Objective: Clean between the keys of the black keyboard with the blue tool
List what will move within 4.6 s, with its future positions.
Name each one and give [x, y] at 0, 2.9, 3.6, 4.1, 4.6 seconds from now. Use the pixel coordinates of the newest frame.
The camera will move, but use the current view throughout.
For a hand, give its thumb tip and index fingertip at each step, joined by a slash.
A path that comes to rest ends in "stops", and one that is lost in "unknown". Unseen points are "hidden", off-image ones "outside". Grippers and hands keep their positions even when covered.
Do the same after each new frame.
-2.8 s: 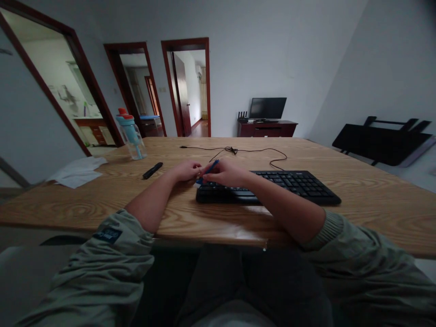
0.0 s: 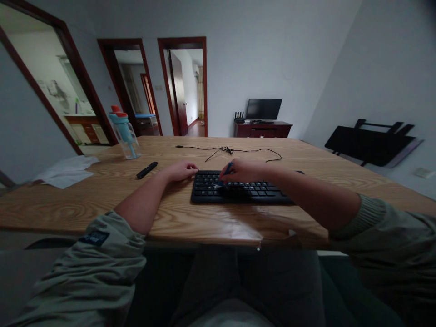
small blue cleaning brush: [226, 172] [260, 155] [229, 164] [302, 165] [243, 151]
right hand: [224, 181]/[220, 182] [254, 161]/[253, 163] [229, 172]/[228, 175] [300, 172]/[298, 175] [239, 158]/[237, 160]

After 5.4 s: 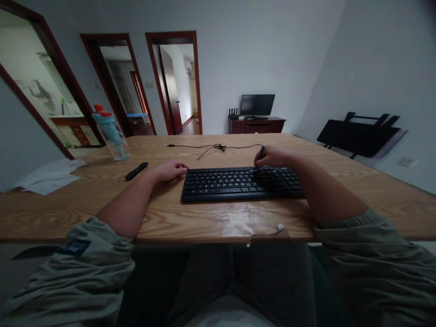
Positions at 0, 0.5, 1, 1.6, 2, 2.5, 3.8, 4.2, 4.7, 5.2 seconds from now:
small blue cleaning brush: [260, 156] [272, 147] [203, 151] [200, 166] [200, 171] [206, 158] [205, 169] [202, 179] [211, 163] [211, 166]
left hand: [189, 173]/[189, 173] [201, 162]/[201, 159] [190, 155]/[187, 156] [189, 171]/[189, 174] stops
right hand: [258, 165]/[256, 167] [267, 153]/[266, 155] [199, 157]/[196, 157] [195, 170]/[193, 172] [197, 178]/[199, 183] [200, 165]/[198, 169] [199, 175]/[204, 183] [198, 182]/[199, 191] [208, 165]/[206, 167] [206, 169]/[209, 176]

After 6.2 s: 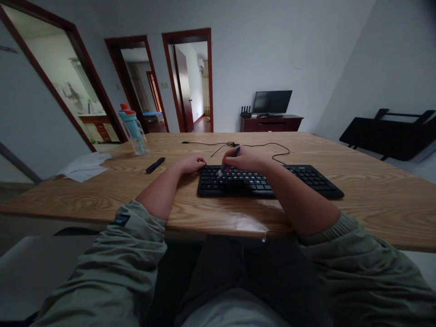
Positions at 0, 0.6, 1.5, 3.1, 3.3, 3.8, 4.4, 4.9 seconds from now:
small blue cleaning brush: [230, 159] [233, 160] [231, 169] hidden [237, 168] [234, 174] [243, 159] [242, 164]
left hand: [204, 167]/[206, 169] [204, 167]/[206, 169] [204, 166]/[205, 169] [260, 149]/[244, 175] [200, 129]/[200, 142] [197, 151]/[195, 159] stops
right hand: [226, 165]/[225, 170] [228, 164]/[228, 169] [227, 172]/[229, 179] [232, 170]/[235, 177] [233, 173]/[235, 180] [229, 176]/[230, 183] [240, 163]/[238, 165] [236, 167]/[238, 172]

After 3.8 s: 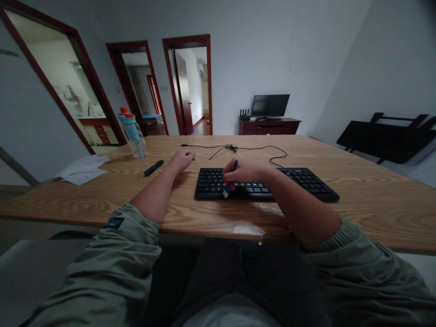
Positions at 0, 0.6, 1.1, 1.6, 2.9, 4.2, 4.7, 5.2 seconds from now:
small blue cleaning brush: [232, 176] [240, 161] [240, 166] [240, 169] [241, 162] [243, 168] [245, 173] [245, 158]
right hand: [227, 178]/[228, 185] [237, 165]/[236, 167] [234, 169]/[235, 174] [235, 175]/[237, 181] [238, 167]/[235, 167] [240, 175]/[239, 178] [240, 179]/[242, 186] [240, 163]/[238, 166]

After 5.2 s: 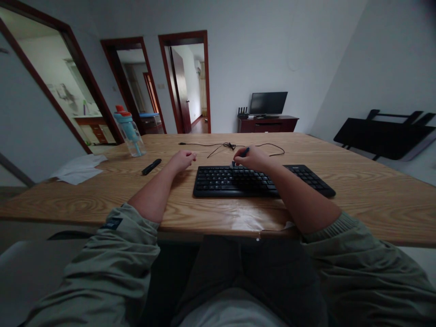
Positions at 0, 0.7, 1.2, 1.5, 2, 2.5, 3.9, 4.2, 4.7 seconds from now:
small blue cleaning brush: [242, 155] [243, 158] [243, 159] [242, 164] [254, 169] [257, 175] [250, 166] stops
right hand: [237, 161]/[236, 164] [238, 163]/[240, 167] [237, 165]/[239, 170] [238, 170]/[240, 174] [251, 177]/[252, 180] [251, 180]/[253, 185] [247, 172]/[248, 175] stops

